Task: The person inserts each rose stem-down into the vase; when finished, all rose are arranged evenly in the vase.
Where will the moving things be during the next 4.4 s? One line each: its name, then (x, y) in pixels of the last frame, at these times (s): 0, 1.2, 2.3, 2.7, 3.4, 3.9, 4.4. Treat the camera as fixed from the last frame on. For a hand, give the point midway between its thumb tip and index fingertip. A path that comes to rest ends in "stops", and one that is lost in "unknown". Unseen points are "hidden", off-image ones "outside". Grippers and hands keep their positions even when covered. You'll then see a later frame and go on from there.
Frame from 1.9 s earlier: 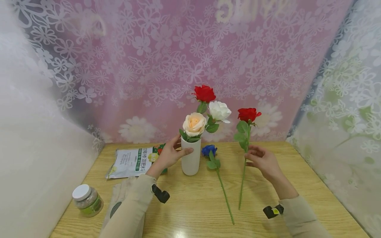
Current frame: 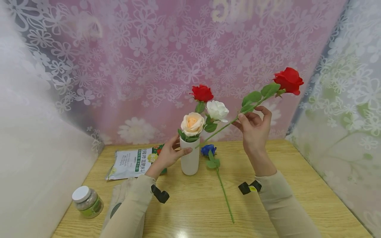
red rose with green stem: (260, 103) (215, 107) (192, 119) (191, 120) (194, 123) (197, 125) (197, 125)
right hand: (250, 110) (210, 118) (194, 130) (193, 131) (199, 135) (209, 140) (223, 149)

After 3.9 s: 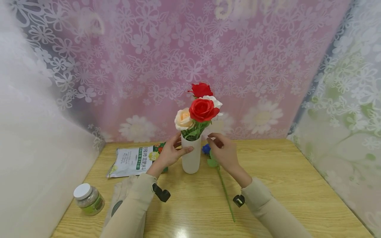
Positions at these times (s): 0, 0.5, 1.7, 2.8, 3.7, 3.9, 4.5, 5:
blue rose with green stem: (217, 167) (217, 167) (218, 167) (222, 152) (239, 130) (244, 125) (255, 111) (252, 110)
right hand: (211, 139) (224, 148) (224, 170) (225, 158) (237, 135) (241, 129) (247, 115) (241, 114)

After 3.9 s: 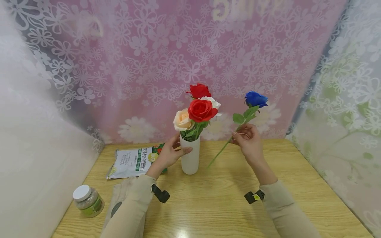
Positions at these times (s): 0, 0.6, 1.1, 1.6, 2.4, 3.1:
blue rose with green stem: (242, 125) (253, 111) (249, 111) (227, 113) (202, 119) (198, 125)
right hand: (239, 130) (245, 116) (239, 114) (219, 117) (202, 128) (196, 137)

